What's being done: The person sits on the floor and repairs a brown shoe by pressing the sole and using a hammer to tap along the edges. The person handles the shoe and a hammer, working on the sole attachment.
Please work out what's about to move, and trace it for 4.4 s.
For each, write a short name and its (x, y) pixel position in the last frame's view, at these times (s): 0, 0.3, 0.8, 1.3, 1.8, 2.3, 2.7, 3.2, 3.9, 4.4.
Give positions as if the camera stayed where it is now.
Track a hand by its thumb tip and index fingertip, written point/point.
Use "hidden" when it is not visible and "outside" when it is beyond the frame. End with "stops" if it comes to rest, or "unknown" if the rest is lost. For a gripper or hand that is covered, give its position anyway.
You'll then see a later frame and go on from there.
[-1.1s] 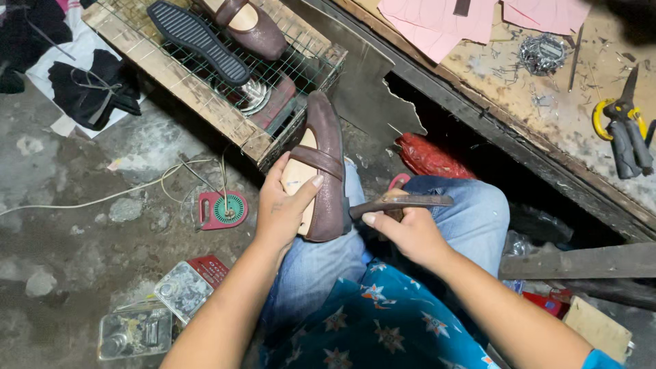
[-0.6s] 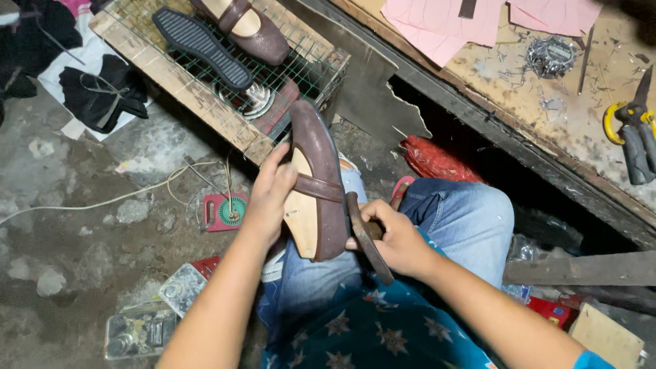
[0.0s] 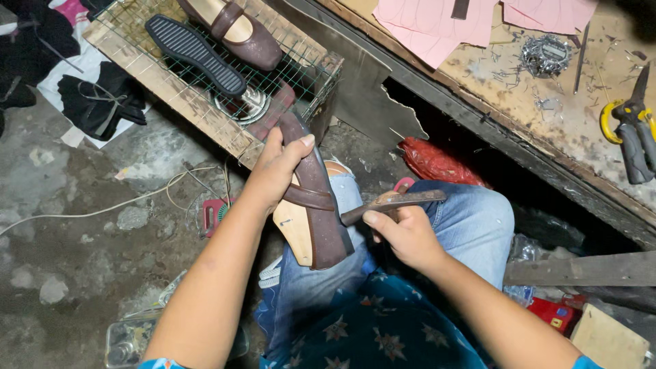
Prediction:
brown strap shoe with black sole: (311, 195) (307, 199) (300, 198) (297, 200) (308, 212) (327, 229) (346, 232) (307, 198) (282, 198) (376, 98)
cobbler's hammer with wooden handle: (391, 210) (381, 211) (380, 214) (382, 224) (397, 216) (412, 209) (432, 216) (498, 100) (501, 86) (553, 63)
left hand: (308, 139)/(304, 131) (307, 152)/(299, 137) (286, 133)/(288, 130) (277, 134)/(279, 128) (303, 181)/(306, 142) (348, 239)/(337, 185) (365, 258)/(351, 199) (320, 222)/(310, 157) (242, 173)/(240, 143) (279, 92)/(289, 48)
right hand: (370, 216)/(370, 220) (351, 223)/(359, 219) (373, 224)/(376, 193) (380, 233)/(372, 207) (371, 226)/(363, 207) (383, 219)/(388, 209) (399, 229)/(405, 218) (471, 91)/(479, 68) (459, 65)/(473, 39) (504, 125)/(464, 78)

